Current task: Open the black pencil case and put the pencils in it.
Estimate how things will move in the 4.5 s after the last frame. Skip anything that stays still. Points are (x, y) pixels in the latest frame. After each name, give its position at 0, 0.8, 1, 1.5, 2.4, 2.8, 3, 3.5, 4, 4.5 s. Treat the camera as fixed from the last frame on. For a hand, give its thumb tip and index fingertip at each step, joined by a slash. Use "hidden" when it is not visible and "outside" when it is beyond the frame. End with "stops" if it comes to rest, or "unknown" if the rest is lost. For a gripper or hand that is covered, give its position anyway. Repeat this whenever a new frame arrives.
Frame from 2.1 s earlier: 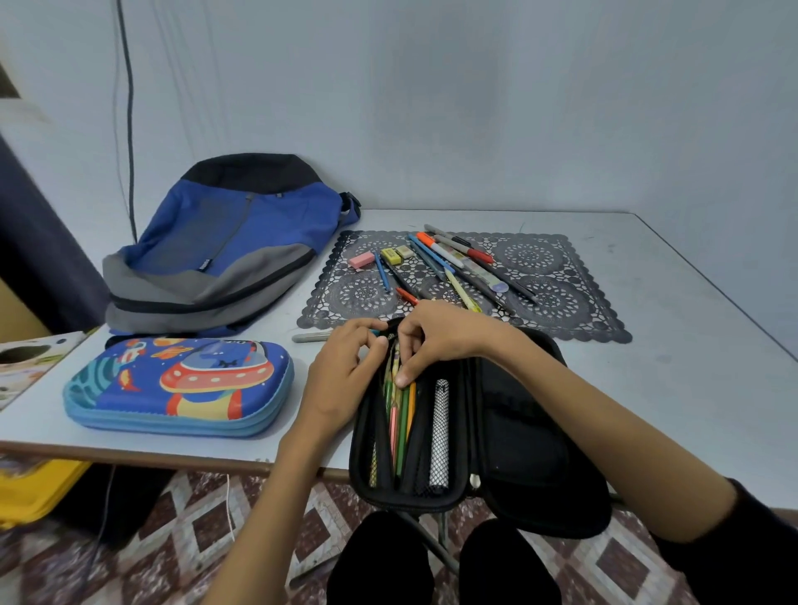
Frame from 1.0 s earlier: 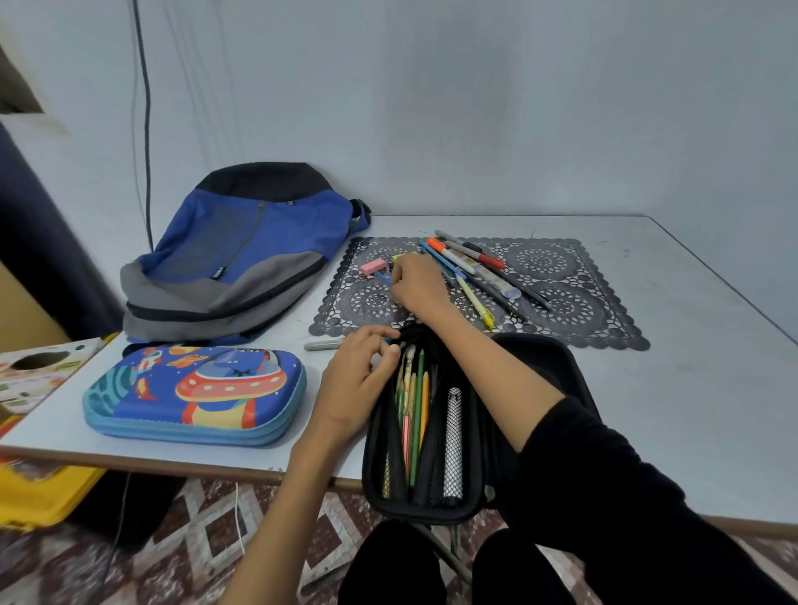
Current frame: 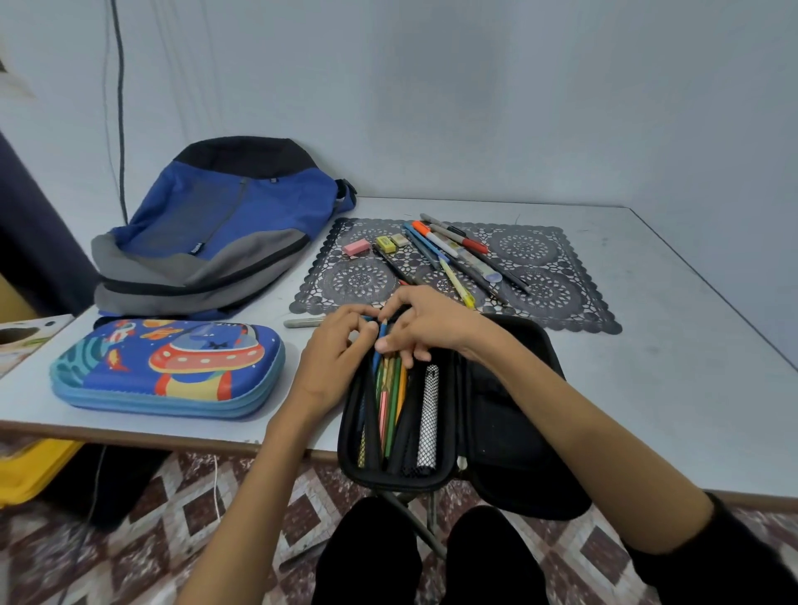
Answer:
dark blue pencil: (377, 355) (363, 408) (363, 412) (363, 412) (363, 412) (363, 412) (363, 412) (363, 412) (363, 412) hidden
teal pencil: (421, 250) (421, 250) (421, 250) (417, 242) (418, 257) (398, 366) (398, 383) stops
left hand: (373, 321)/(374, 343) (376, 321)/(376, 343) (378, 323)/(380, 345) (380, 337)/(375, 352) (376, 336)/(370, 352) (376, 333)/(370, 348) (377, 333)/(372, 346) (398, 357)/(404, 339) (402, 362)/(401, 343) (378, 343)/(376, 328)
right hand: (379, 347)/(384, 321) (377, 359)/(368, 318) (388, 344)/(373, 321) (434, 264)/(431, 264) (426, 197)/(432, 191) (386, 318)/(390, 315) (385, 350)/(391, 342) (415, 372)/(399, 362) (407, 359)/(397, 355) (437, 262)/(430, 254)

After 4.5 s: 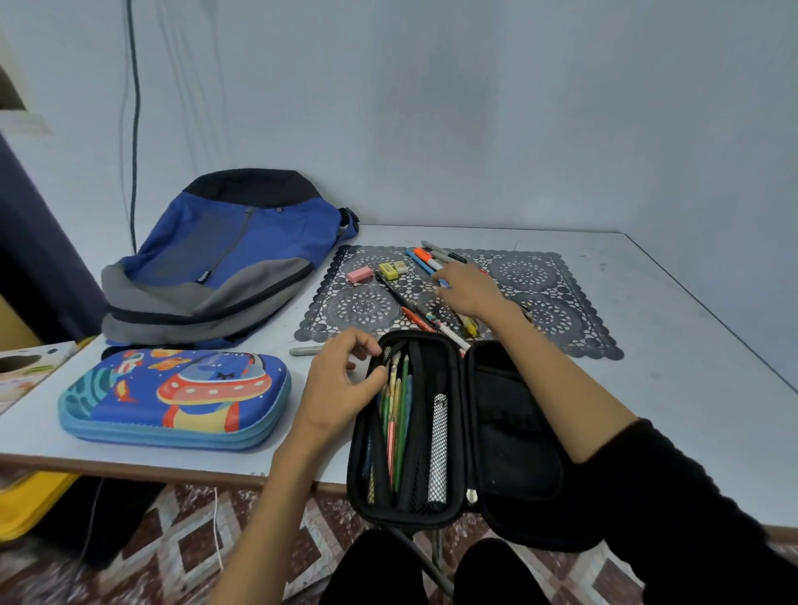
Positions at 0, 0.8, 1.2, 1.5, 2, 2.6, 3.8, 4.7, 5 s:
light blue pencil: (424, 266) (431, 269) (433, 272) (421, 364) (399, 369) (396, 435) stops
dark gray pencil: hidden (470, 308) (470, 308) (470, 308) (470, 308) (470, 308) (470, 308) (465, 269) (429, 315)
left hand: (383, 369)/(381, 354) (380, 367)/(370, 366) (380, 367)/(370, 381) (382, 367)/(372, 381) (380, 366)/(371, 379) (382, 365)/(373, 377) (398, 381)/(397, 376) (403, 379)/(397, 357) (403, 385)/(401, 355)
right hand: (439, 288)/(432, 280) (459, 271)/(457, 262) (457, 218)/(464, 212) (413, 300)/(411, 292) (401, 302)/(404, 299) (386, 374)/(398, 363) (406, 384)/(397, 382) (464, 268)/(478, 233) (428, 311)/(432, 250)

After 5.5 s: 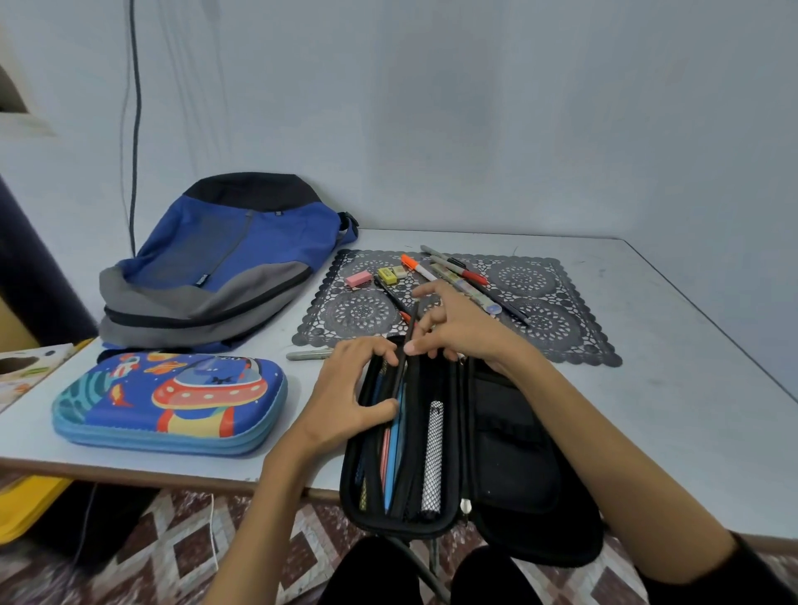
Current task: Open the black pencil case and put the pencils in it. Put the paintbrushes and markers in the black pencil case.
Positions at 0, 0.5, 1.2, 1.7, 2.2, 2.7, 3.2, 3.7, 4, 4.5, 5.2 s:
black pencil case: (465, 443) (463, 442) (464, 443) (463, 443) (463, 446) (428, 445) stops
dark gray pencil: (404, 359) (391, 388) (383, 408) hidden hidden hidden hidden hidden hidden hidden hidden
yellow mechanical pencil: (460, 316) (460, 316) (460, 316) (460, 316) (460, 316) (460, 316) (457, 319) (500, 303) (494, 356) (478, 397) (474, 436)
left hand: (397, 400)/(397, 362) (375, 390)/(387, 364) (379, 374)/(378, 371) (392, 389)/(398, 380) (433, 414)/(426, 356) (391, 420)/(390, 365) (419, 427)/(413, 361) (433, 434)/(440, 393) stops
right hand: (405, 349)/(410, 295) (403, 332)/(408, 312) (387, 383)/(393, 358) (418, 341)/(417, 344) (521, 408)/(532, 365) (478, 410)/(493, 363) (460, 342)/(480, 342) (521, 281)/(517, 269) (495, 323)/(497, 310) (475, 341)/(470, 343) (463, 377)/(457, 368)

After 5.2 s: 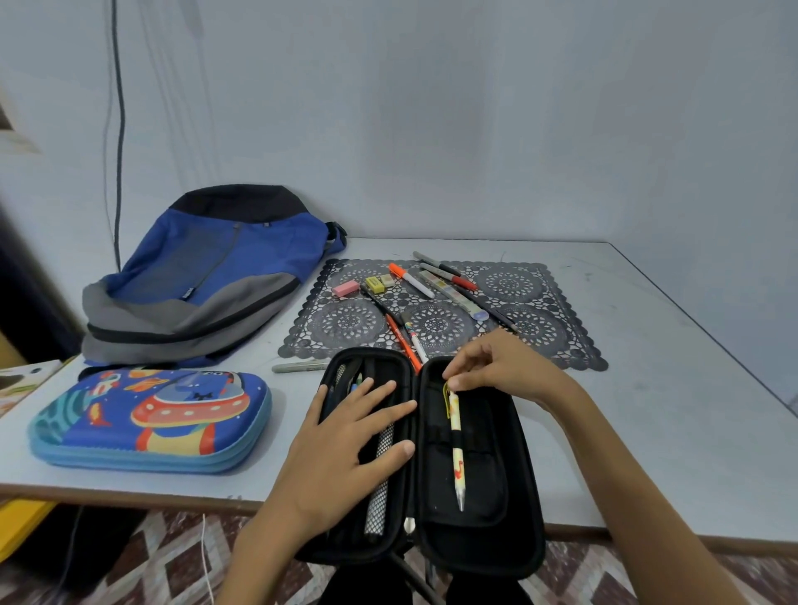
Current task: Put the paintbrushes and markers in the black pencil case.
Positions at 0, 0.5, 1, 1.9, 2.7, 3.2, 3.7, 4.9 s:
white mechanical pencil with gray grip: (415, 343) (415, 343) (410, 333) (481, 380) (473, 435) (469, 460) stops
black pen: (383, 309) (383, 309) (383, 309) (383, 309) (383, 309) (383, 309) (378, 302) (433, 384)
left hand: (414, 445)/(424, 399) (415, 446)/(424, 402) (415, 443)/(424, 400) (434, 472)/(441, 415) (436, 480)/(445, 416) (437, 477)/(444, 416) stops
right hand: (448, 386)/(443, 377) (421, 331)/(424, 335) (419, 333)/(429, 338) (478, 347)/(483, 326) (471, 383)/(462, 367) (440, 335)/(435, 331) (401, 306)/(403, 314) (430, 382)/(425, 370)

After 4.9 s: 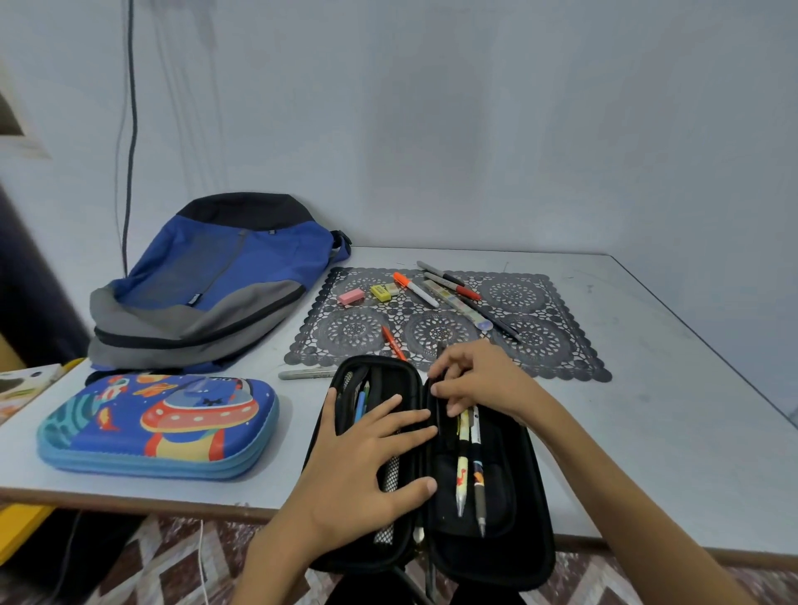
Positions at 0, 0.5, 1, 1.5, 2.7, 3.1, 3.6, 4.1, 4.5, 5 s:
black pen: (441, 393) (444, 428) (440, 423) (441, 437) (442, 463) stops
dark navy pen: (496, 324) (496, 324) (496, 324) (496, 324) (502, 311) (456, 390) (453, 463) stops
red pen: (393, 343) (393, 343) (393, 343) (393, 343) (393, 343) (393, 343) (393, 343) (393, 343) (387, 342) (489, 352)
right hand: (437, 391)/(432, 378) (430, 406)/(430, 399) (436, 361)/(434, 363) (427, 383)/(432, 373) (515, 277)/(533, 265) (456, 346)/(461, 331) (442, 404)/(447, 392) (405, 347)/(421, 355) (407, 344)/(414, 348) (483, 325)/(488, 303)

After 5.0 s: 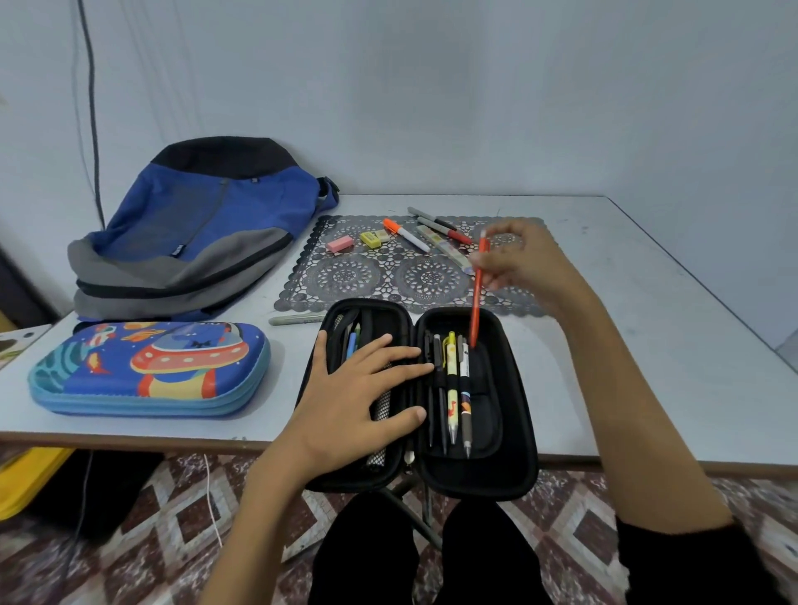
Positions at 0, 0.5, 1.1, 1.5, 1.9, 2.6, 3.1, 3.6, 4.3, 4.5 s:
red pen: (479, 289) (478, 367) (479, 392) (465, 364) (465, 364) hidden hidden hidden hidden hidden
clear patterned ruler: (448, 250) (448, 250) (448, 250) (448, 250) (448, 250) (444, 244) (454, 254) (469, 237) (446, 404) (447, 409)
left hand: (428, 407)/(439, 363) (428, 406)/(439, 362) (428, 406)/(439, 363) (433, 401)/(425, 332) (415, 363)/(404, 293) (390, 371)/(409, 313) stops
right hand: (474, 263)/(480, 241) (464, 314)/(470, 314) (440, 319)/(450, 321) (457, 282)/(444, 287) (414, 326)/(415, 309) (451, 267)/(464, 268) (471, 275)/(475, 279) (490, 189)/(494, 190) (447, 341)/(444, 330) (440, 346)/(440, 334)

